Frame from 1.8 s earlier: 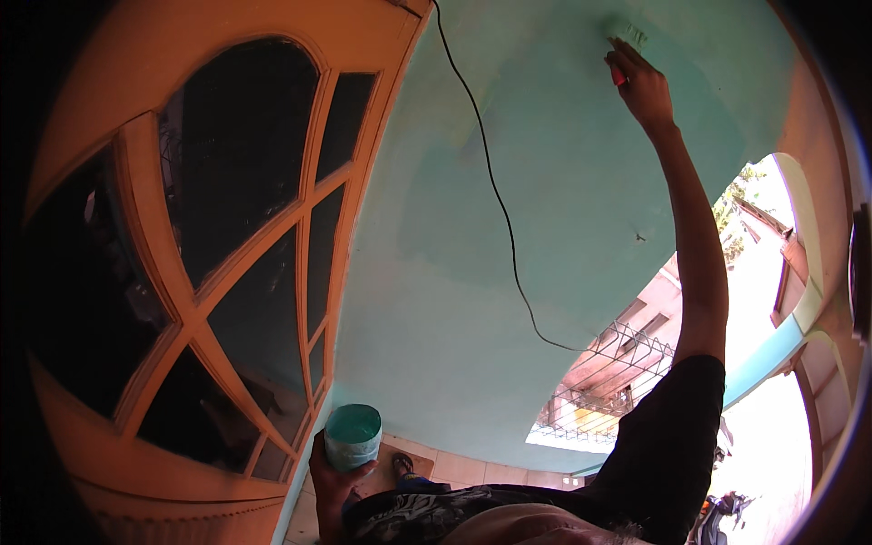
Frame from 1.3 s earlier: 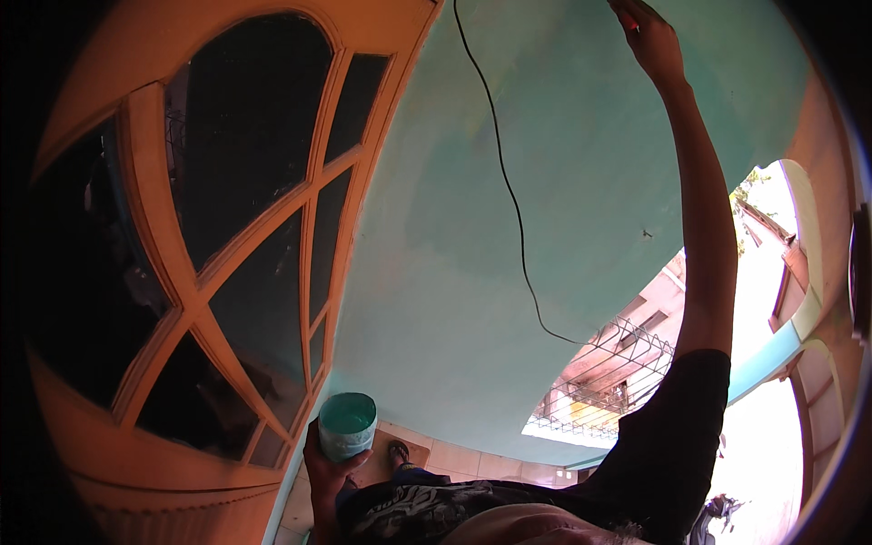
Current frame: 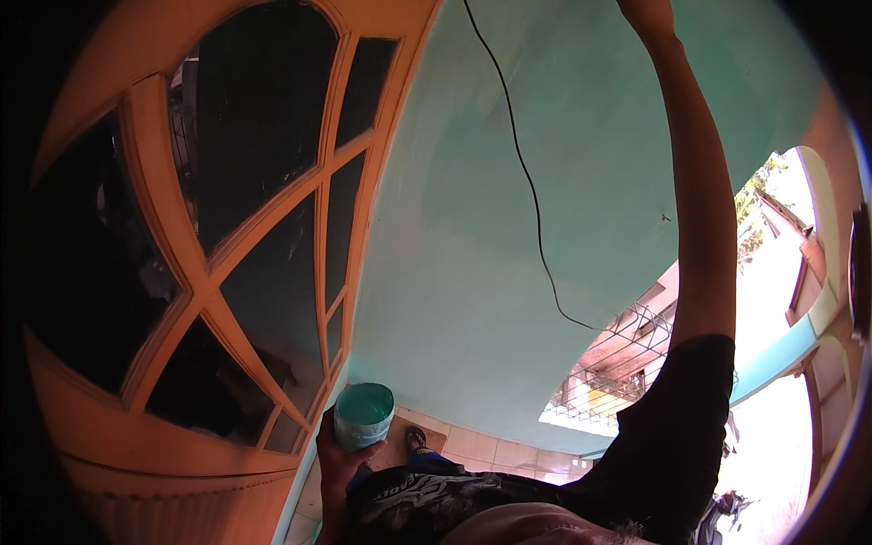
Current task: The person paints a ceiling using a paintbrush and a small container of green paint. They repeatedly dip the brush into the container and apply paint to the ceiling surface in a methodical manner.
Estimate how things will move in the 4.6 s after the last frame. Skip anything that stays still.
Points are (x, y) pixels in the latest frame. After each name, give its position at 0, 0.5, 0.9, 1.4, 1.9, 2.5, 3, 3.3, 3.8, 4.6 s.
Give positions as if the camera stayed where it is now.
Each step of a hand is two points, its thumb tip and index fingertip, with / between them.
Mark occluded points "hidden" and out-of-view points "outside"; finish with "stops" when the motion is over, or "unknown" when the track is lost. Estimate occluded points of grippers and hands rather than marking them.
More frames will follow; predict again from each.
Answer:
paintbrush with red-tipped wooden handle: (548, 38) (541, 37) (553, 26) (563, 26) (551, 59) (503, 148) (541, 45) (535, 48) (535, 167) (526, 329)
small plastic container of green paint: (364, 416) (363, 415) (372, 412) (367, 417) (366, 419) (357, 423) (374, 414) (381, 406) (385, 402) (400, 374)
left hand: (384, 447)/(344, 406) (389, 444)/(348, 403) (394, 443)/(355, 405) (390, 448)/(350, 409) (389, 447)/(350, 411) (381, 450)/(343, 417) (398, 442)/(357, 404) (406, 435)/(362, 398) (406, 431)/(365, 392) (420, 404)/(383, 363)
right hand: outside (555, 37)/(548, 26) (549, 52)/(543, 44) (563, 27)/(558, 19) (550, 73)/(543, 59) (496, 170)/(495, 164) (546, 25)/(539, 18) (521, 73)/(521, 64) (541, 166)/(539, 166) (552, 333)/(543, 329)

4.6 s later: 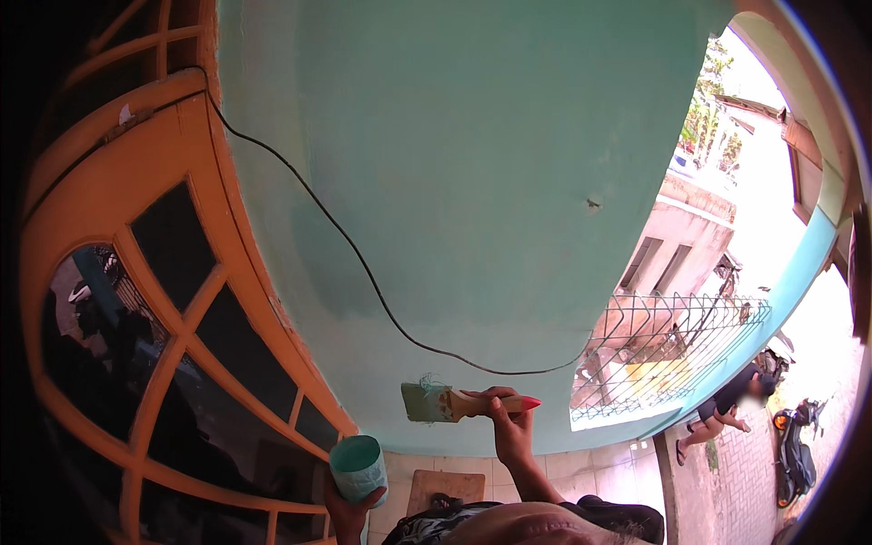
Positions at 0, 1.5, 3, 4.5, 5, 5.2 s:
paintbrush with red-tipped wooden handle: (461, 403) (426, 403) (407, 454) (390, 454) (396, 439) (398, 433)
small plastic container of green paint: (358, 467) (341, 484) (385, 485) (373, 483) (360, 477) (355, 478)
left hand: (383, 493)/(341, 459) (376, 497)/(327, 484) (403, 509)/(361, 471) (394, 509)/(349, 468) (385, 501)/(339, 467) (382, 501)/(335, 468)
right hand: (493, 399)/(485, 395) (444, 394)/(438, 392) (410, 467)/(399, 456) (388, 469)/(380, 457) (419, 427)/(413, 411) (422, 416)/(416, 407)

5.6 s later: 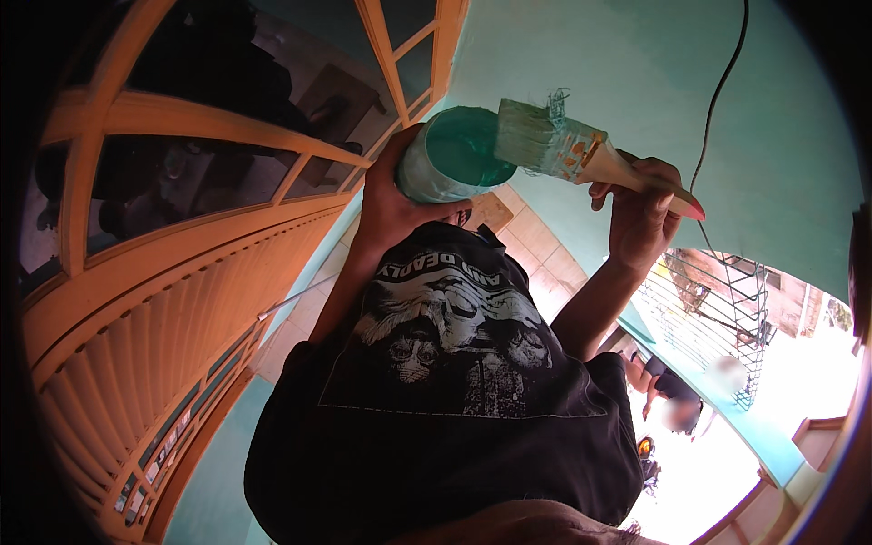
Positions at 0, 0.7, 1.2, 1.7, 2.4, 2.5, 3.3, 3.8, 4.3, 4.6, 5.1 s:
paintbrush with red-tipped wooden handle: (597, 159) (609, 173) (613, 180) (620, 185) (621, 172) (620, 172) (620, 162) (614, 166) (618, 169) (619, 172) (610, 168)
small plastic container of green paint: (455, 155) (473, 161) (479, 134) (489, 123) (485, 121) (486, 125) (465, 131) (462, 130) (468, 136) (471, 142) (463, 138)
left hand: (466, 205)/(434, 131) (476, 214)/(451, 128) (469, 193)/(470, 102) (471, 181)/(483, 94) (475, 180)/(476, 97) (478, 183)/(475, 99) (461, 186)/(446, 100) (462, 187)/(444, 100) (467, 193)/(451, 106) (468, 194)/(449, 110) (462, 190)/(442, 109)
right hand: (666, 200)/(635, 160) (665, 218)/(642, 176) (664, 223)/(638, 187) (665, 227)/(643, 193) (666, 218)/(644, 184) (665, 216)/(644, 183) (678, 212)/(650, 169) (667, 218)/(640, 172) (669, 219)/(642, 177) (669, 228)/(647, 179) (662, 221)/(637, 175)

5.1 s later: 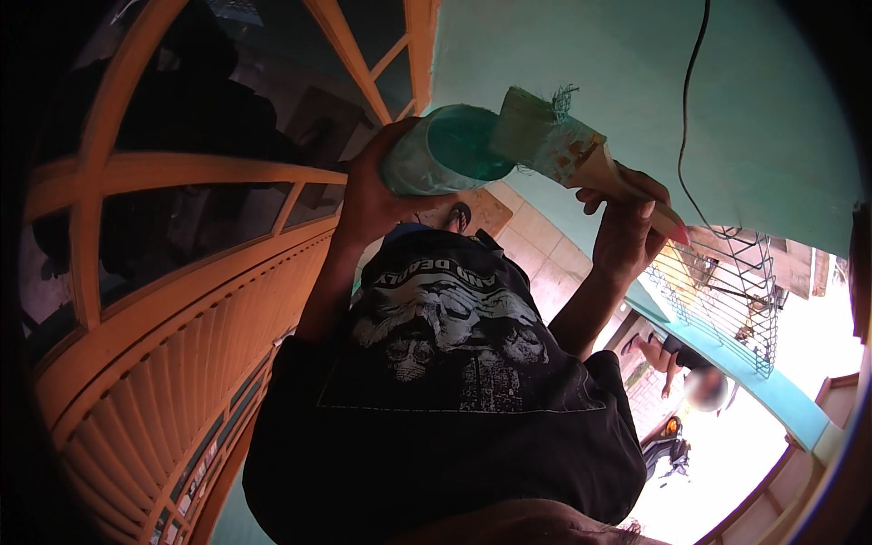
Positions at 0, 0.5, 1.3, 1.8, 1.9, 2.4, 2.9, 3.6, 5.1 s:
paintbrush with red-tipped wooden handle: (593, 162) (592, 164) (631, 165) (604, 166) (604, 167) (603, 172) (609, 169) (594, 133) (630, 130)
small plastic container of green paint: (447, 151) (442, 146) (465, 147) (461, 145) (461, 145) (458, 154) (457, 156) (458, 130) (448, 141)
left hand: (453, 202)/(423, 125) (447, 198)/(418, 120) (465, 203)/(437, 119) (465, 202)/(437, 116) (466, 204)/(438, 119) (464, 211)/(440, 127) (462, 212)/(433, 130) (470, 189)/(440, 109) (459, 201)/(423, 113)
right hand: (649, 209)/(621, 165) (648, 209)/(620, 166) (681, 221)/(654, 177) (661, 213)/(637, 170) (661, 213)/(636, 170) (655, 217)/(629, 173) (672, 224)/(643, 173) (643, 158)/(622, 129) (686, 177)/(660, 135)

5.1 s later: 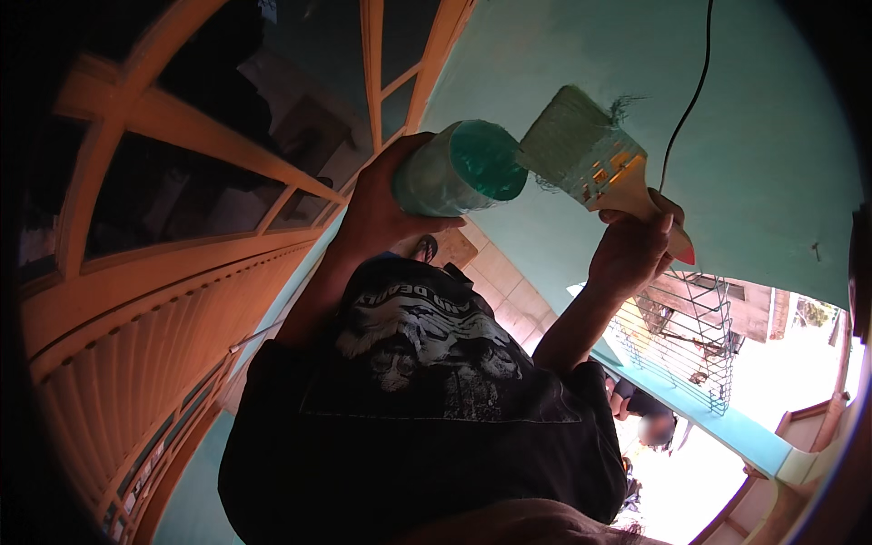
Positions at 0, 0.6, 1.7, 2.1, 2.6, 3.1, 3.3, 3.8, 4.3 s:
paintbrush with red-tipped wooden handle: (620, 181) (590, 152) hidden hidden hidden hidden hidden hidden hidden
small plastic container of green paint: (459, 169) (451, 149) (425, 169) stops
left hand: (459, 226)/(440, 140) (462, 207)/(435, 125) (436, 220)/(413, 154) (432, 217)/(410, 153) (427, 219)/(404, 157) unknown
right hand: (662, 223)/(643, 188) (642, 180)/(616, 160) unknown

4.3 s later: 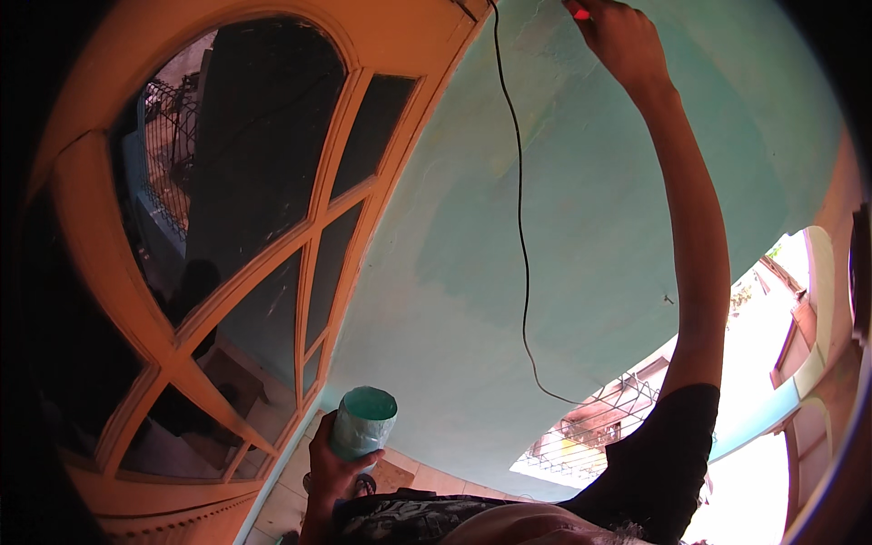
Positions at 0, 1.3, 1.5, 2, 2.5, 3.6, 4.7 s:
paintbrush with red-tipped wooden handle: (579, 11) (569, 79) (567, 90) (546, 110) (521, 135) (475, 207) (494, 167)
left hand: (383, 457)/(349, 414) (371, 469)/(334, 426) (375, 466)/(340, 423) (376, 465)/(341, 422) unknown
right hand: (583, 11)/(579, 6) (583, 29)/(587, 23) (560, 107)/(558, 100) (567, 58)/(568, 48) (523, 147)/(520, 138) (492, 196)/(488, 204) (490, 184)/(487, 181)

